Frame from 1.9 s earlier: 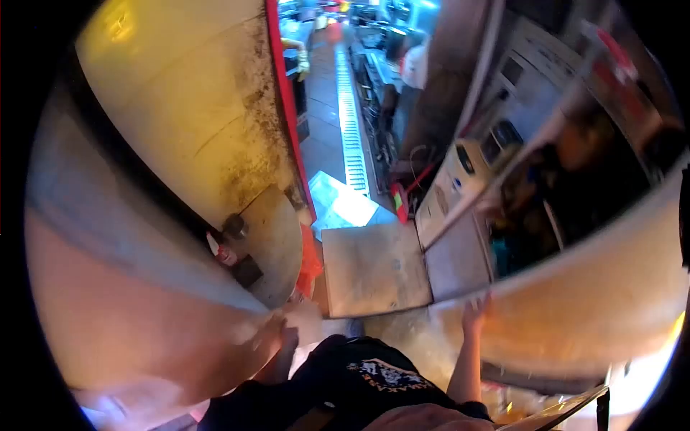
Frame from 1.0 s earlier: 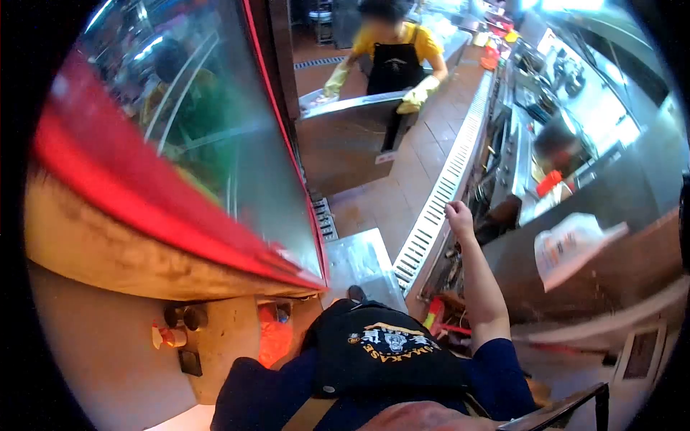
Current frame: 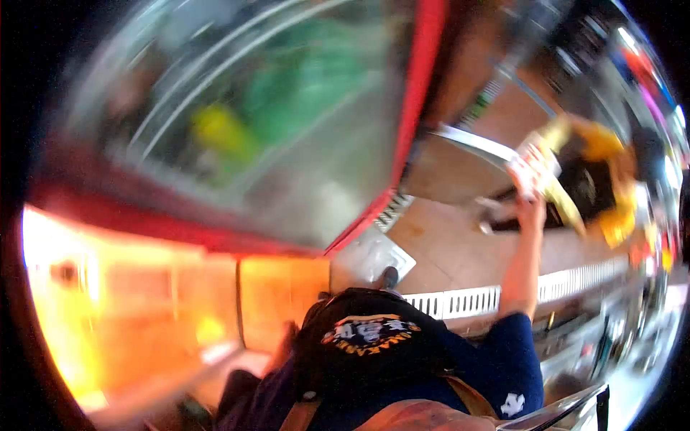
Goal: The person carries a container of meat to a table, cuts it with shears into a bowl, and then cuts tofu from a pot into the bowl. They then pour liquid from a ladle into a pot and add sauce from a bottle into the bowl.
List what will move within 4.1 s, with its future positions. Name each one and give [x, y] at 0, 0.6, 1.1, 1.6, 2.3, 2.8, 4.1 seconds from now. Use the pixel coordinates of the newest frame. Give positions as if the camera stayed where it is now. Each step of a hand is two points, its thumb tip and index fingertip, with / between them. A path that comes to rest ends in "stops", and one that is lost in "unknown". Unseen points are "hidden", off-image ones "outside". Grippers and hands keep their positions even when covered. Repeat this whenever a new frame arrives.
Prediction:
white plastic container of meat: [532, 167] [338, 304] [183, 274] [122, 233] [133, 223] [145, 148] [173, 67]
tan doorway curtain panel: hidden [124, 354] [102, 320] [166, 422] hidden hidden hidden
tan doorway curtain panel: hidden [114, 251] [114, 251] [100, 212] hidden hidden hidden
left hand: [291, 315]/[291, 320] [169, 316]/[168, 314] [112, 288]/[107, 289] [138, 338]/[140, 344] [126, 240]/[127, 235] [132, 157]/[135, 155] [166, 66]/[166, 68]
right hand: [535, 191]/[530, 186] [316, 294]/[316, 287] [192, 274]/[190, 270] [125, 235]/[125, 233] [135, 237]/[138, 228] [149, 183]/[154, 181] [234, 11]/[239, 7]

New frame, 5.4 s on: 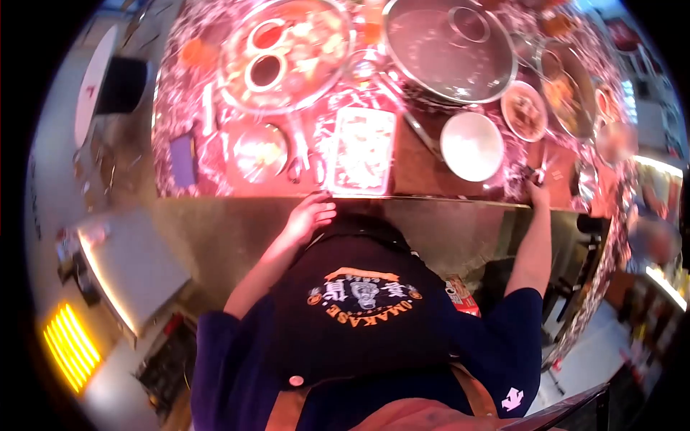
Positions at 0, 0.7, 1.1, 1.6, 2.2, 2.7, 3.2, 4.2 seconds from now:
black-handled kitchen shears: [538, 169] [524, 171] [535, 186] [393, 189] [387, 194] [367, 177] [376, 190] [383, 190]
left hand: [323, 204]/[327, 195] [298, 220]/[299, 212] [311, 221]/[313, 212] [338, 189]/[344, 201] [340, 189]/[345, 201] stops
right hand: [527, 179]/[533, 181] [515, 178]/[533, 185] [538, 180]/[536, 177] [408, 215]/[412, 191] [396, 215]/[406, 192] [387, 200]/[386, 175] [388, 217]/[394, 190] [400, 220]/[395, 192]

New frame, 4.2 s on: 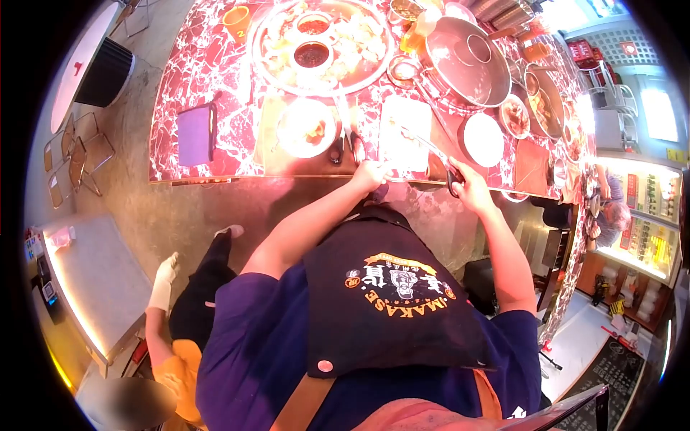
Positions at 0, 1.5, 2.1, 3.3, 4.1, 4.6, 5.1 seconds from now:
black-handled kitchen shears: [441, 157] [501, 97] [454, 133] [446, 134] hidden hidden [492, 110]
right hand: [456, 185]/[453, 159] [503, 126]/[499, 107] [468, 154]/[463, 143] [456, 148]/[448, 134] [519, 67]/[518, 65] [490, 61]/[491, 62] [477, 128]/[482, 115]

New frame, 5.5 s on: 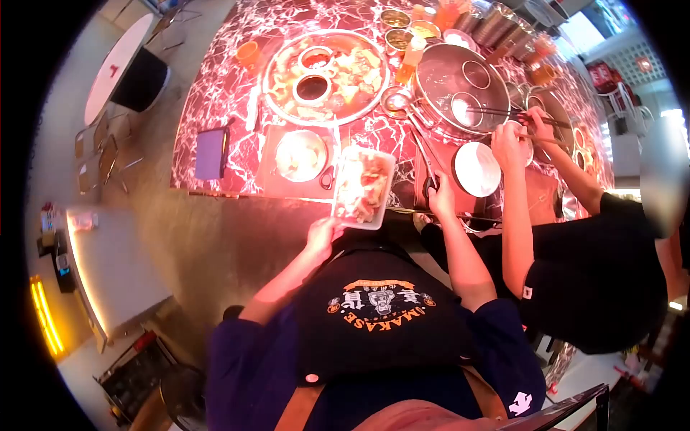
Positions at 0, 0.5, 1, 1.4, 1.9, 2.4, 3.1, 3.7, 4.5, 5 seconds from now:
white plastic container of meat: [362, 187] [293, 295] [307, 363] [340, 388] hidden hidden hidden hidden [351, 388] [351, 388]
black-handled kitchen shears: [428, 172] hidden hidden hidden hidden hidden [452, 197] stops
black-handled kitchen shears: [333, 167] [333, 167] [333, 167] [333, 167] [333, 167] [333, 167] [333, 167] [373, 139] [386, 291] [354, 349]
empty stainless steel bowl: hidden hidden [293, 408] [293, 408] [267, 405] [266, 421] [290, 284] [319, 212] [386, 160] [386, 160]
left hand: [338, 219]/[340, 221] [313, 308]/[313, 306] [327, 346]/[327, 345] [355, 369]/[352, 368] [346, 369]/[346, 368] [283, 379]/[286, 374] [270, 312]/[272, 319] [299, 223]/[293, 233] [292, 131]/[289, 129] [285, 117]/[283, 115]
right hand: [432, 189]/[438, 173] [431, 197]/[435, 186] [375, 277]/[366, 271] [304, 329]/[304, 325] [263, 430]/[261, 424] [255, 430]/[255, 426] [305, 285]/[311, 281] [365, 155]/[377, 149] [369, 302]/[388, 299] [339, 346]/[349, 350]

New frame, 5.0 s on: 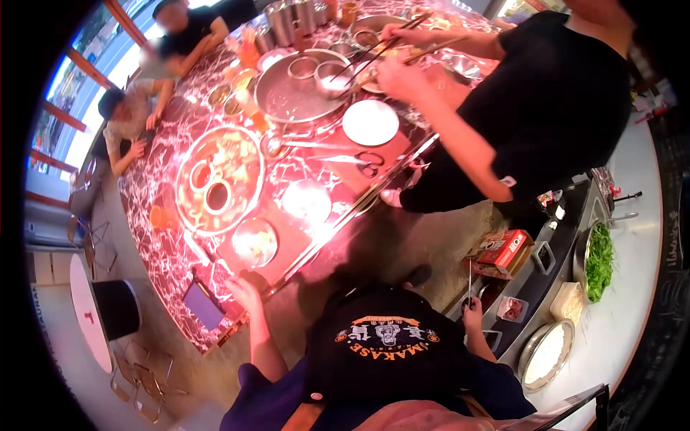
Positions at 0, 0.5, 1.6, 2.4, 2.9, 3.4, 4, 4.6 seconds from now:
black-handled kitchen shears: [470, 293] [517, 262] [517, 115] [475, 42] [411, 29] [418, 22] stops
empty stainless steel bowl: [307, 203] [307, 203] [491, 231] [429, 79] [417, 88] stops
thin metal skewer: hidden hidden [435, 105] [435, 105] [431, 106] [442, 119] [435, 111] [439, 109]
left hand: [241, 274]/[239, 276] [307, 227]/[302, 231] [481, 241]/[479, 250] [433, 93]/[435, 97] [435, 97]/[443, 105] [462, 117]/[466, 119] [451, 108]/[447, 110] [457, 109]/[453, 111]
right hand: [463, 306]/[470, 298] [504, 277]/[510, 267] [516, 132]/[511, 121] [479, 55]/[470, 44] [414, 32]/[406, 32] [413, 23]/[407, 24] [413, 28]/[409, 27] [418, 28]/[411, 28]

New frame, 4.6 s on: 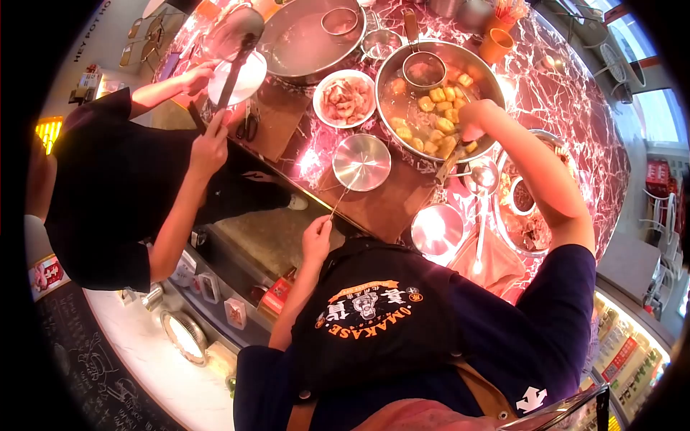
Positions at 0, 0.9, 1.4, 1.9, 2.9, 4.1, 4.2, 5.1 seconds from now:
black-handled kitchen shears: [457, 131] [463, 101] [447, 118] [477, 100] [503, 157] [493, 198] [492, 168] [493, 145]
thin metal skewer: [341, 198] [344, 203] [344, 200] [334, 201] [438, 157] [348, 169] [347, 169] [439, 106]
large wooden-handled skimmer ladle: [453, 153] [453, 153] [453, 153] [453, 153] [487, 136] [478, 102] [479, 85] [466, 108]
left hand: [329, 221]/[330, 216] [333, 224]/[333, 220] [337, 219]/[338, 215] [325, 224]/[327, 219] [425, 183]/[425, 184] [336, 183]/[339, 185] [335, 183]/[337, 185] [420, 99]/[418, 101]
right hand: [468, 140]/[472, 130] [456, 130]/[454, 124] [463, 130]/[464, 122] [498, 113]/[494, 103] [494, 161]/[504, 153] [477, 211]/[493, 186] [477, 183]/[492, 163] [488, 160]/[485, 151]

